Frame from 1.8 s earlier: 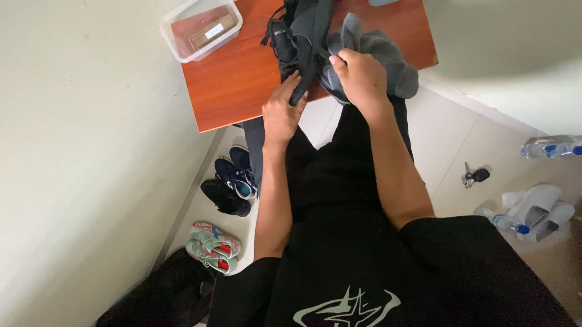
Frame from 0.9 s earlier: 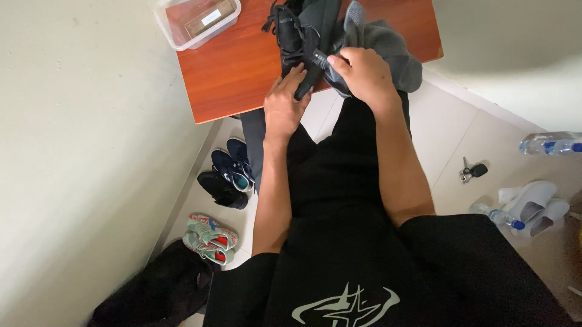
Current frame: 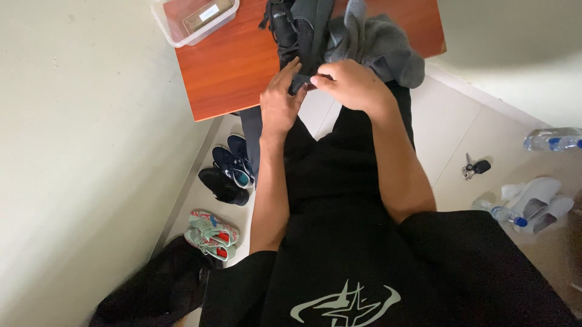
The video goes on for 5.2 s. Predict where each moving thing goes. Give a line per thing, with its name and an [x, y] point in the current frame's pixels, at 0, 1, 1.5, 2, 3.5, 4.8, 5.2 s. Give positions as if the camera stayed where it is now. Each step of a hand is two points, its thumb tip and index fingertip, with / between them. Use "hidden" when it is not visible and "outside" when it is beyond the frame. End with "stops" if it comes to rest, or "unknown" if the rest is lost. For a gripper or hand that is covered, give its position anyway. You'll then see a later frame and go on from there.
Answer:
small dark cleaning brush: [308, 79] [314, 72] [325, 58] [315, 67] [335, 47] [320, 58] [310, 81]
right hand: [317, 81]/[326, 88] [324, 75]/[329, 78] [333, 56]/[344, 73] [325, 67]/[336, 78] [342, 47]/[352, 59] [330, 59]/[336, 66] [318, 81]/[332, 87]

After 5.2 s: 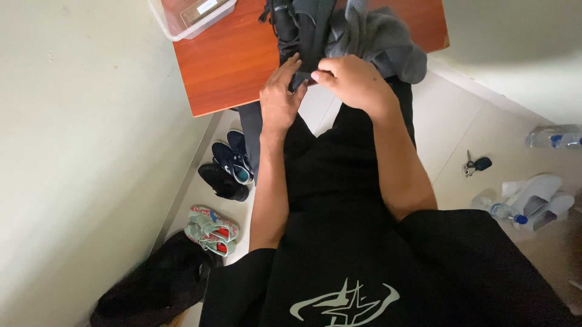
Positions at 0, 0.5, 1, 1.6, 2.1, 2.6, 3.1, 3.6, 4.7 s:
small dark cleaning brush: [309, 75] [333, 39] [304, 78] [322, 46] [312, 60] [318, 52] [302, 80] [323, 44] [310, 74]
right hand: [318, 75]/[332, 82] [341, 40]/[349, 51] [314, 75]/[324, 80] [330, 44]/[342, 60] [323, 58]/[331, 66] [324, 48]/[335, 61] [310, 77]/[326, 86] [333, 44]/[342, 51] [317, 74]/[331, 82]

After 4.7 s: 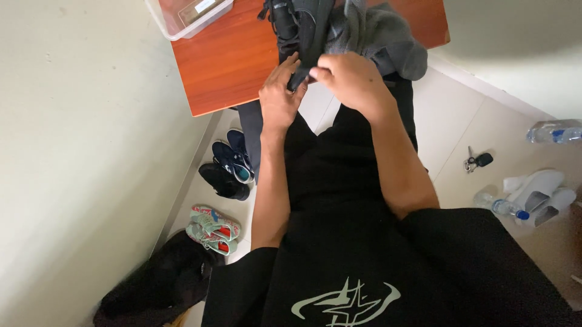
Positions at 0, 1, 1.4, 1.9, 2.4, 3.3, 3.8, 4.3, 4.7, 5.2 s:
small dark cleaning brush: [308, 72] [302, 80] [323, 45] [304, 75] [315, 52] [309, 67] [308, 67] [322, 48] [309, 67] [309, 64]
right hand: [315, 71]/[330, 80] [311, 77]/[332, 86] [331, 44]/[343, 56] [312, 74]/[329, 80] [324, 53]/[338, 66] [318, 66]/[333, 79] [317, 66]/[335, 80] [330, 48]/[339, 57] [318, 65]/[339, 78] [318, 62]/[333, 74]

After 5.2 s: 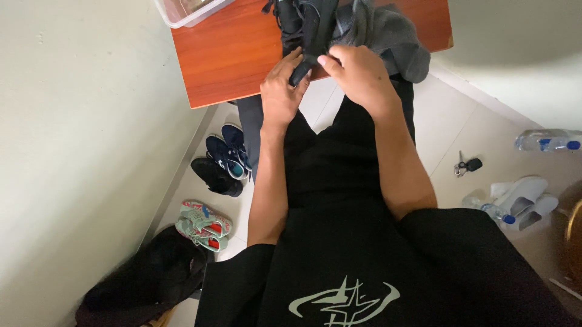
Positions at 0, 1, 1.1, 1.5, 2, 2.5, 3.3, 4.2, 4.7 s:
small dark cleaning brush: [316, 60] [325, 50] [336, 43] [313, 65] [333, 43] [319, 60] [313, 67] [310, 68] [331, 35]
right hand: [326, 59]/[340, 72] [333, 48]/[345, 67] [344, 41]/[357, 57] [322, 64]/[337, 76] [341, 43]/[349, 54] [328, 58]/[346, 76] [323, 67]/[336, 75] [319, 66]/[335, 78] [340, 35]/[348, 47]

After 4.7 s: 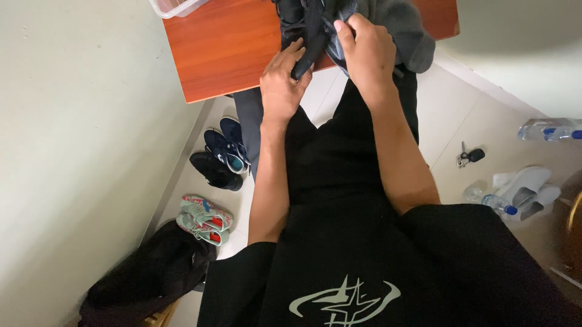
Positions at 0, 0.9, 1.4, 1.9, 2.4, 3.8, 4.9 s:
small dark cleaning brush: [332, 23] [333, 24] [306, 59] [323, 35] [319, 39] [306, 60] [326, 39]
right hand: [342, 23]/[350, 36] [341, 26]/[350, 42] [314, 58]/[327, 68] [330, 35]/[342, 53] [326, 32]/[342, 51] [315, 57]/[331, 65] [334, 35]/[347, 52]

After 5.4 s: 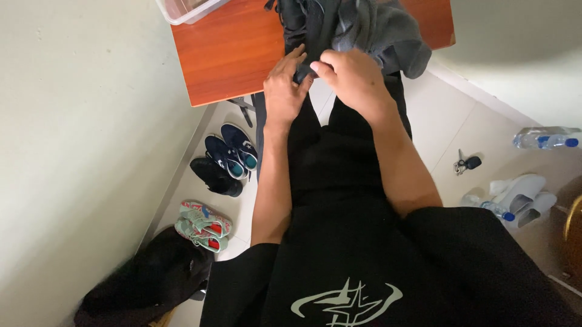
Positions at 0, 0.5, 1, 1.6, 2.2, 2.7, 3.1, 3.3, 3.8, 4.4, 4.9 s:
small dark cleaning brush: [309, 67] [339, 27] [311, 66] [330, 39] [325, 49] [322, 54] [322, 53] [333, 36] [318, 62] [341, 30] [314, 71]
right hand: [318, 65]/[335, 73] [346, 26]/[354, 43] [320, 63]/[335, 73] [338, 37]/[348, 47] [332, 46]/[347, 60] [330, 52]/[343, 61] [330, 49]/[341, 62] [342, 32]/[348, 45] [328, 59]/[338, 69] [349, 29]/[357, 43] [322, 66]/[335, 75]

